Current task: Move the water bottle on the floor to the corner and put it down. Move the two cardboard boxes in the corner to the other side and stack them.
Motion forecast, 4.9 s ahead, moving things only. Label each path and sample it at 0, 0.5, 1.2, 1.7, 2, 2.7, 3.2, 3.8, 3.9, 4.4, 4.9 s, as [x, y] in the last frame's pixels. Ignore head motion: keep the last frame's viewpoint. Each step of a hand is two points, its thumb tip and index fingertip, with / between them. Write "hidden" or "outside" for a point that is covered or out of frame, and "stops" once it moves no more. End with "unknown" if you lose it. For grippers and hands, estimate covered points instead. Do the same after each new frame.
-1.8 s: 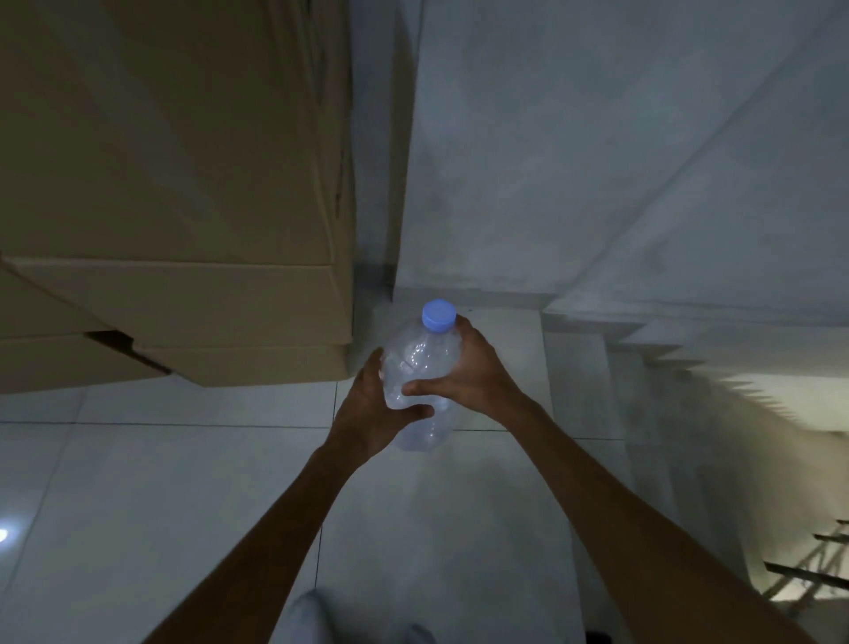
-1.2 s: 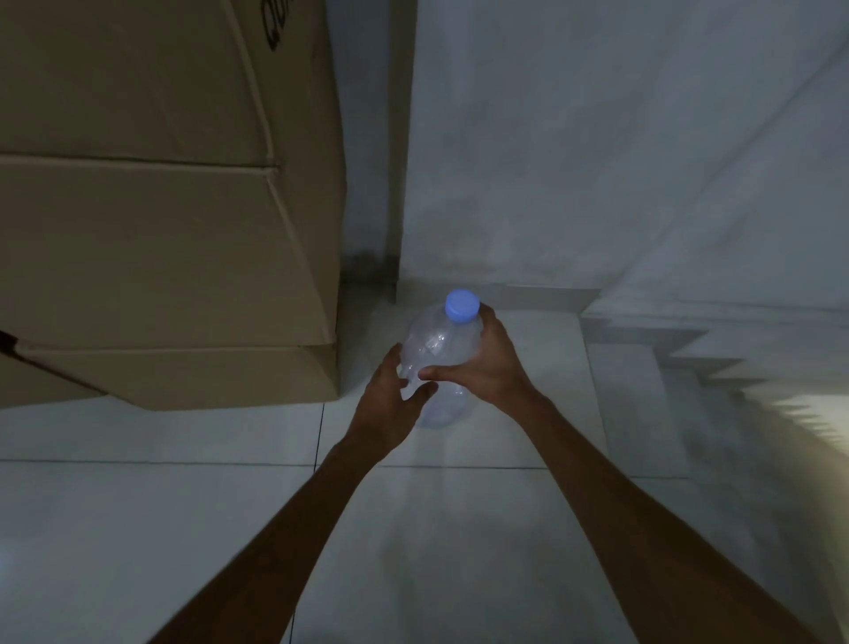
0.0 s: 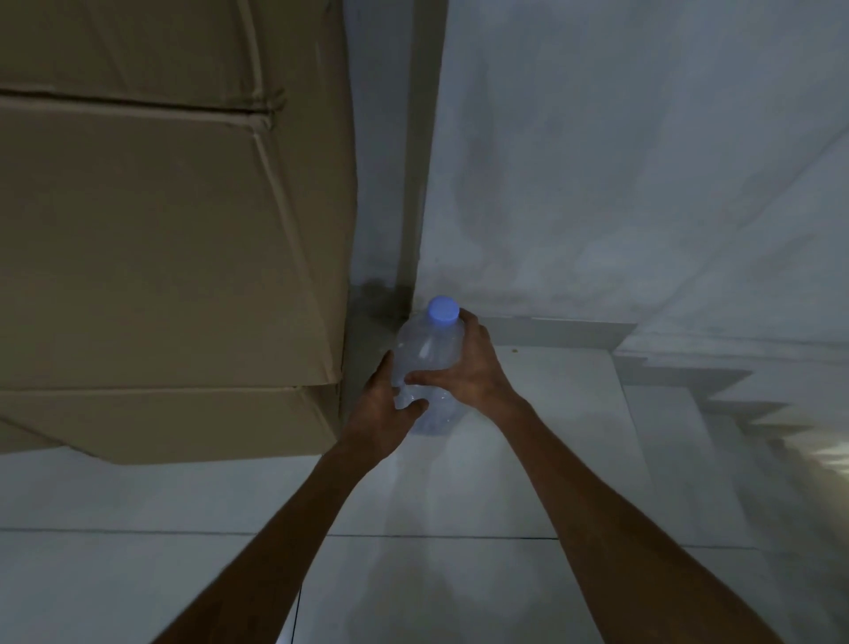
clear plastic bottle with blue cap: [430, 364] [436, 365] [442, 387] stops
left hand: [425, 402]/[390, 349] [433, 422]/[393, 364] [456, 427]/[363, 346] [41, 515]/outside unknown

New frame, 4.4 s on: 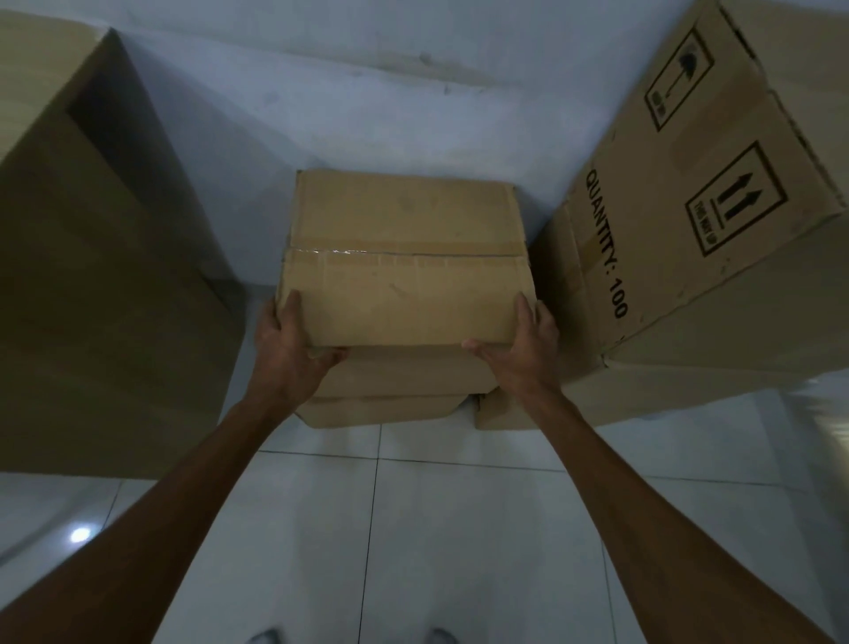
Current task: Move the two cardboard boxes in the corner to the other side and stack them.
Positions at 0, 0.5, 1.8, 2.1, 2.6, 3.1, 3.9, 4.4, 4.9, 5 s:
brown cardboard box with clear tape: [405, 299] [375, 298] [365, 281] [360, 282] [361, 287] [361, 287] [361, 287] [361, 287] [356, 290] [353, 289]
brown cardboard box: [385, 410] [385, 410] [385, 410] [385, 410] [385, 410] [385, 410] [385, 410] [368, 406] [359, 408] [356, 407]
left hand: [348, 353]/[292, 287] [302, 357]/[255, 291] [275, 328]/[225, 262] [269, 343]/[205, 285] [296, 403]/[245, 348] [306, 419]/[256, 371] [309, 419]/[246, 372] [310, 408]/[262, 366] [297, 399]/[255, 361] [294, 395]/[250, 360]
right hand: [463, 341]/[524, 292] [424, 347]/[485, 294] [394, 324]/[470, 282] [401, 331]/[475, 292] [428, 382]/[484, 338] [418, 412]/[465, 376] [409, 408]/[462, 373] [403, 405]/[465, 375] [394, 404]/[455, 373] [390, 403]/[451, 374]

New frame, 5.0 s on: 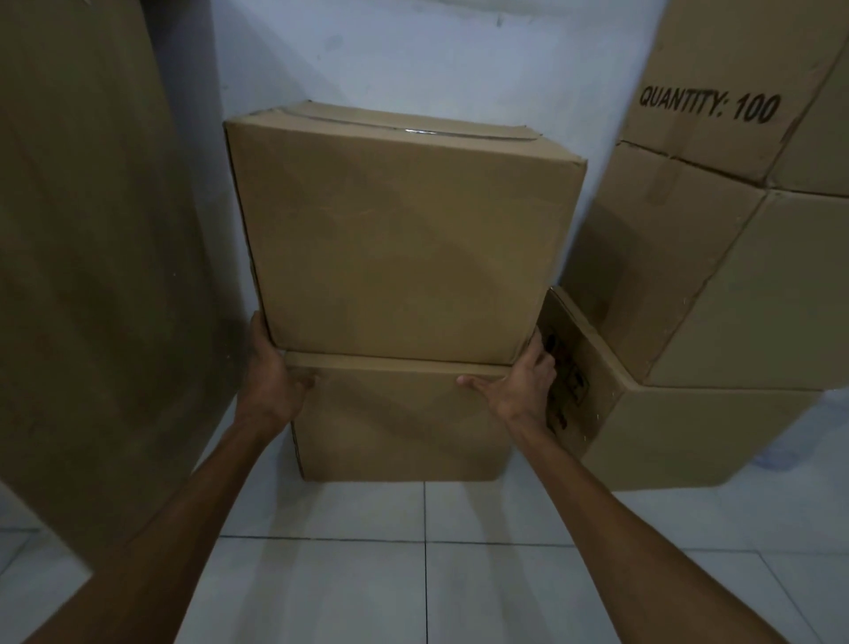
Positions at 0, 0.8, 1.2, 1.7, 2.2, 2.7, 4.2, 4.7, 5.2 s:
brown cardboard box with clear tape: [402, 239] [396, 237] [403, 237] [405, 240] [409, 239] [408, 239] [393, 236] [393, 238] [377, 243]
left hand: [318, 376]/[266, 309] [306, 365]/[253, 308] [298, 328]/[265, 297] [277, 340]/[274, 297] [277, 343]/[257, 288] [289, 373]/[282, 327] [274, 349]/[267, 342] [279, 360]/[267, 339] [345, 379]/[288, 338]
right hand: [457, 379]/[537, 330] [443, 371]/[531, 324] [462, 324]/[541, 285] [478, 321]/[547, 277] [483, 324]/[550, 279] [474, 359]/[524, 315] [466, 361]/[520, 311] [470, 365]/[516, 316] [523, 358]/[568, 301]

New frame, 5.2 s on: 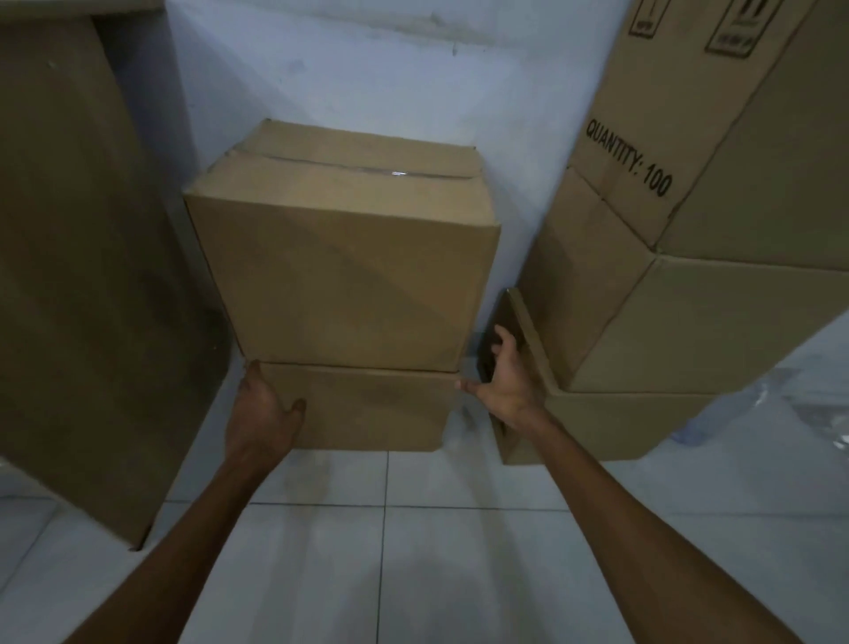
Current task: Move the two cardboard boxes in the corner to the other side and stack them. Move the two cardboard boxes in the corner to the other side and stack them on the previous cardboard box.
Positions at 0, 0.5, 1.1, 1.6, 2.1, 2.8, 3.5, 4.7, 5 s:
brown cardboard box: [604, 420] [604, 420] [604, 420] [604, 420] [604, 420] [604, 420] [615, 428] [596, 427] [582, 427]
brown cardboard box: [657, 305] [657, 305] [657, 305] [657, 305] [657, 305] [657, 305] [663, 299] [637, 294] [622, 290]
brown cardboard box printed QUANTITY: 100: [723, 126] [723, 126] [723, 126] [723, 126] [723, 126] [723, 126] [730, 175] [690, 175] [673, 172]
left hand: [306, 403]/[259, 366] [410, 290]/[334, 239] [595, 201]/[483, 148] [757, 283]/[651, 224] [708, 398]/[633, 350] [608, 426]/[565, 383] [575, 413]/[548, 383] [540, 398]/[510, 377] [528, 398]/[498, 376]
right hand: [453, 383]/[499, 329] [574, 299]/[608, 246] [756, 270]/[767, 219] outside [806, 417]/[812, 375] [704, 421]/[732, 394] [672, 410]/[700, 391] [645, 406]/[679, 387] [633, 405]/[665, 387]

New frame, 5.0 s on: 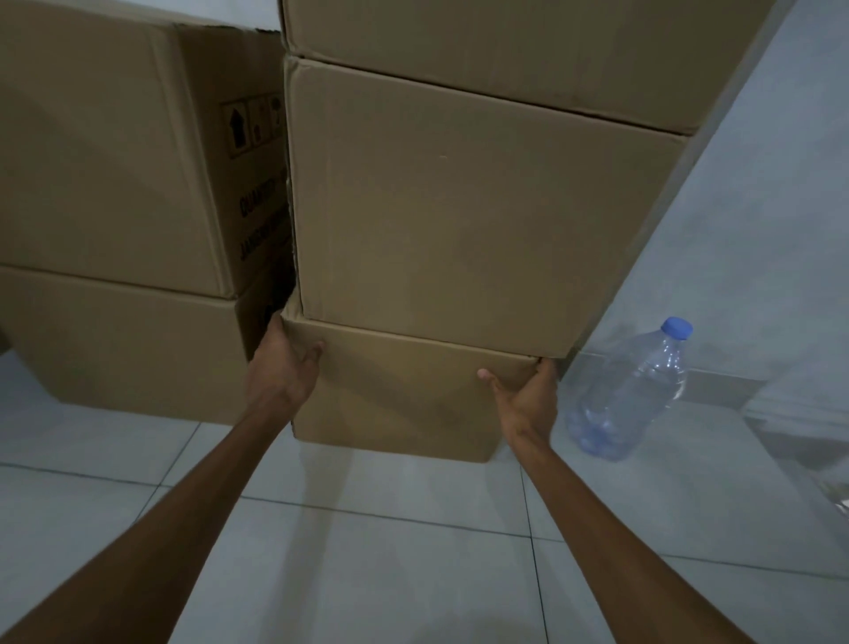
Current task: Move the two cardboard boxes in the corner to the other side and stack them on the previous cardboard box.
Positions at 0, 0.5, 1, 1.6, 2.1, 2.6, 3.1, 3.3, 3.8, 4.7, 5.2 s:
brown cardboard box: [401, 392] [387, 389] stops
brown cardboard box: [464, 212] [451, 208] [448, 211] [440, 222] [441, 226] [437, 224] [416, 223] [413, 221] [410, 220] [407, 233] [407, 233]
brown cardboard box printed QUANTITY: 100: [511, 44] [496, 46] [495, 33] outside outside outside outside outside outside outside outside
left hand: [322, 342]/[290, 312] [327, 371]/[272, 322] [324, 373]/[269, 318] [316, 200]/[219, 129] [334, 81]/outside [305, 87]/[258, 29] [282, 76]/[242, 26] [287, 95]/[248, 9] [283, 107]/[251, 17] outside outside
right hand: [479, 370]/[531, 354] [464, 364]/[515, 355] [463, 374]/[513, 359] [532, 235]/[618, 215] [557, 132]/[667, 115] [557, 129]/[635, 136] [539, 122]/[619, 128] [534, 115]/[614, 124] [526, 114]/[601, 125] outside outside

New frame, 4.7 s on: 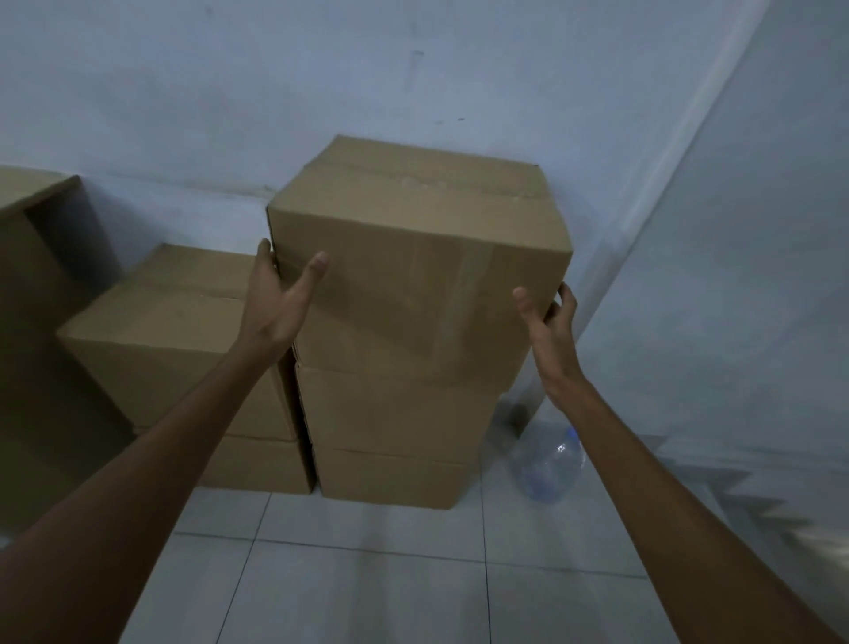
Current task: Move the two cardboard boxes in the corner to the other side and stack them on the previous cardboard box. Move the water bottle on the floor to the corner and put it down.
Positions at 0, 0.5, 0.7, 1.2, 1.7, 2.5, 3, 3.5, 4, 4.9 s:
brown cardboard box printed QUANTITY: 100: [418, 259] [417, 239] [411, 238] [410, 239] [405, 241] [411, 249] [412, 254] [410, 255] [391, 267] [391, 267]
left hand: [324, 251]/[290, 238] [296, 196]/[288, 220] [289, 198]/[284, 225] [289, 194]/[288, 227] [281, 193]/[280, 224] [286, 192]/[276, 219] [286, 195]/[278, 221] [289, 195]/[278, 221] [369, 257]/[315, 255] [615, 371]/[554, 352]
right hand: [514, 292]/[553, 279] [542, 230]/[548, 244] [531, 228]/[537, 241] [535, 232]/[543, 247] [526, 231]/[536, 249] [538, 238]/[539, 248] [544, 242]/[546, 250] [546, 238]/[549, 248] [601, 248]/[593, 267] [661, 337]/[651, 348]

